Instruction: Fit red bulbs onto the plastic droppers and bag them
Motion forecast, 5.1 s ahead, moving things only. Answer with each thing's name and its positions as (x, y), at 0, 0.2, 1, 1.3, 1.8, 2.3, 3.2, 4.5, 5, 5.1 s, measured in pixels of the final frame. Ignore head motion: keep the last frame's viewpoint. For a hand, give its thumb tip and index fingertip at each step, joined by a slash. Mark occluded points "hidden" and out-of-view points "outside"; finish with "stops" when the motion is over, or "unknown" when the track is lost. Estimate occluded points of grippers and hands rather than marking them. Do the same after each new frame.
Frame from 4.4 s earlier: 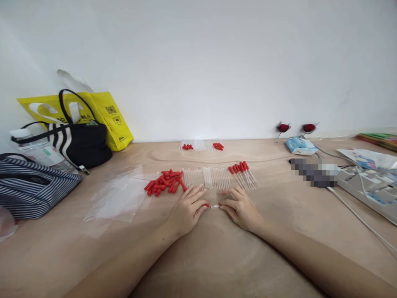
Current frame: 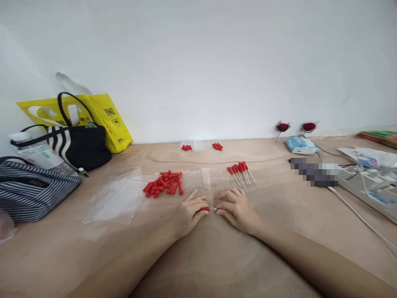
red rubber bulb: (205, 209) (206, 210) (239, 169) (239, 168) hidden hidden hidden hidden hidden hidden
red rubber bulb: hidden hidden hidden hidden (177, 188) (183, 188) (206, 206) (205, 208) (207, 211) (207, 211)
clear dropper tube: hidden hidden hidden hidden hidden (227, 178) (215, 207) (213, 209) stops
left hand: (207, 211)/(210, 210) (206, 211)/(211, 211) (200, 205)/(202, 192) (200, 204)/(203, 197) (182, 189)/(177, 189) (183, 191)/(178, 192) (206, 207)/(211, 204) (205, 208)/(209, 209) (208, 211)/(211, 211) (208, 213)/(211, 210)
right hand: (218, 210)/(216, 211) (218, 210)/(217, 212) (240, 173)/(240, 173) (239, 174)/(241, 174) (228, 174)/(231, 179) (228, 173)/(230, 177) (220, 207)/(217, 205) (220, 209)/(215, 211) (217, 211)/(214, 214) (217, 211)/(213, 213)

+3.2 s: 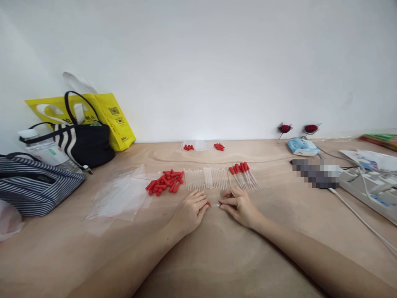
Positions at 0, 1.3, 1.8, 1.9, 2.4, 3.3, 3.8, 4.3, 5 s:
red rubber bulb: (208, 204) (207, 206) (208, 209) (209, 209) (207, 210) (242, 167) (238, 168) hidden hidden
clear dropper tube: (216, 205) (214, 207) (214, 209) (214, 210) (215, 210) (246, 177) hidden hidden hidden
red rubber bulb: hidden hidden hidden hidden hidden hidden hidden (176, 187) (205, 208)
clear dropper tube: hidden hidden hidden hidden hidden hidden hidden (227, 178) (220, 208)
left hand: (207, 206)/(212, 203) (207, 207)/(210, 208) (210, 210)/(213, 210) (210, 212)/(213, 209) (208, 211)/(212, 212) (204, 206)/(206, 192) (204, 205)/(205, 196) (179, 188)/(175, 187) (206, 209)/(206, 209)
right hand: (222, 206)/(218, 204) (221, 208)/(217, 209) (219, 209)/(215, 212) (218, 210)/(215, 211) (219, 211)/(217, 212) (246, 173)/(245, 172) (237, 174)/(238, 176) (231, 176)/(231, 178) (228, 207)/(230, 209)

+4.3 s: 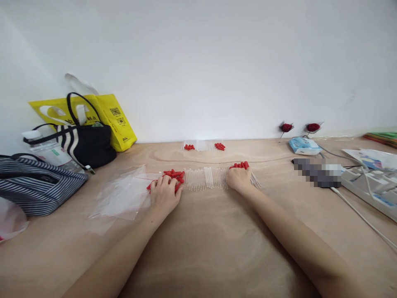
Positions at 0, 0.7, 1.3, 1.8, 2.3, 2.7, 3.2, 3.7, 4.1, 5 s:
red rubber bulb: (177, 187) (207, 208) (210, 206) (210, 203) (208, 203) (208, 207) (208, 210) (208, 207) (205, 207) (204, 205)
clear dropper tube: (228, 178) (221, 207) (219, 204) (219, 204) (214, 207) (214, 209) (215, 211) (213, 208) stops
left hand: (180, 187)/(176, 186) (206, 208)/(206, 209) (208, 208)/(213, 205) (208, 206)/(213, 203) (206, 205)/(211, 205) (206, 207)/(211, 210) (209, 210)/(212, 213) (208, 209)/(212, 209) (206, 209)/(210, 206) (206, 207)/(208, 209)
right hand: (232, 175)/(232, 177) (228, 207)/(231, 208) (226, 205)/(224, 206) (226, 208)/(223, 210) (220, 212)/(217, 215) (221, 212)/(217, 216) (221, 212)/(217, 215) (218, 211)/(214, 212) (223, 208)/(219, 209) (221, 209)/(218, 208)

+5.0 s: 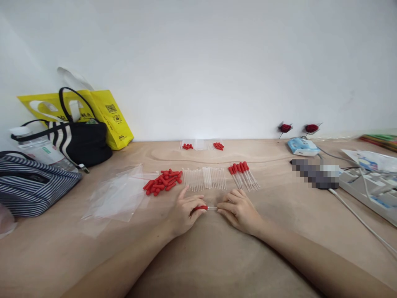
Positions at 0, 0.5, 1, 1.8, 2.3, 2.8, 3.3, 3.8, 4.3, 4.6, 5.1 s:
red rubber bulb: (202, 208) (230, 164) (227, 169) (225, 170) (225, 170) (225, 170) (225, 170) (225, 170) (225, 170) (225, 170) hidden
clear dropper tube: (213, 208) (235, 173) (231, 177) (232, 179) (233, 181) (233, 181) (233, 181) (233, 181) (233, 181) (233, 181) hidden
red rubber bulb: hidden hidden hidden (170, 185) (196, 204) (205, 206) (203, 203) (205, 208) (205, 211) (203, 208) (224, 169)
clear dropper tube: hidden hidden hidden (224, 179) (218, 199) (213, 203) (211, 204) (213, 209) (213, 211) (214, 206) (231, 177)
left hand: (204, 209)/(206, 211) (194, 200)/(196, 191) (189, 196)/(191, 191) (172, 186)/(171, 186) (194, 201)/(195, 204) (205, 209)/(209, 206) (204, 205)/(207, 204) (205, 209)/(210, 209) (207, 212)/(210, 213) (206, 211)/(209, 209) (201, 205)/(200, 188)
right hand: (219, 210)/(216, 210) (236, 176)/(235, 176) (233, 177)/(233, 179) (228, 172)/(230, 176) (229, 204)/(223, 200) (222, 206)/(217, 205) (222, 210)/(216, 208) (223, 211)/(216, 212) (219, 211)/(214, 213) (219, 208)/(214, 208) (234, 181)/(232, 181)

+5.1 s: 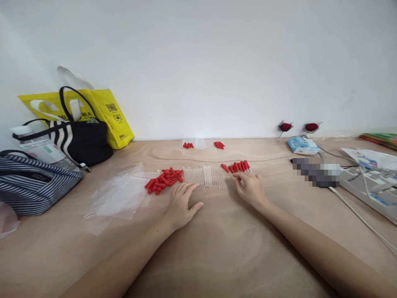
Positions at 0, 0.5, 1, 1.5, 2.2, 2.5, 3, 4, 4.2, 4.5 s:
red rubber bulb: hidden hidden hidden (179, 175) (207, 202) (205, 198) (204, 197) (206, 206) stops
clear dropper tube: hidden hidden hidden (221, 178) (222, 197) (217, 198) (214, 198) (213, 206) (214, 208) (214, 204)
left hand: (202, 203)/(201, 187) (200, 203)/(201, 194) (186, 186)/(185, 183) (182, 180)/(183, 180) (198, 205)/(205, 207) (207, 205)/(207, 197) (206, 198)/(208, 197) (209, 207)/(210, 209) (211, 208)/(211, 210) (208, 207)/(209, 206)
right hand: (235, 180)/(232, 179) (236, 174)/(238, 177) (227, 173)/(229, 177) (225, 172)/(227, 177) (228, 198)/(224, 197) (225, 203)/(220, 202) (221, 203)/(217, 203) (219, 207)/(215, 209) (218, 207)/(215, 210) (218, 205)/(215, 207)

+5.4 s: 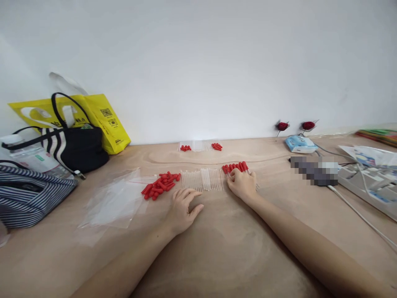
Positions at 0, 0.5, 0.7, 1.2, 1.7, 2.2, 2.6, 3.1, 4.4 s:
red rubber bulb: hidden hidden hidden (173, 177) (180, 179) (198, 204) (200, 204) (204, 205) (203, 211)
clear dropper tube: hidden hidden hidden (221, 180) (218, 200) (218, 202) (216, 204) (215, 204) (212, 210)
left hand: (201, 205)/(202, 196) (189, 195)/(187, 193) (173, 186)/(171, 183) (175, 177)/(173, 176) (181, 183)/(180, 182) (194, 208)/(199, 205) (202, 206)/(205, 205) (203, 206)/(207, 206) (206, 211)/(208, 214)
right hand: (230, 177)/(232, 176) (226, 175)/(229, 178) (224, 177)/(227, 182) (224, 178)/(226, 180) (225, 205)/(222, 201) (225, 206)/(221, 204) (225, 206)/(218, 203) (222, 205)/(218, 204) (218, 210)/(214, 213)

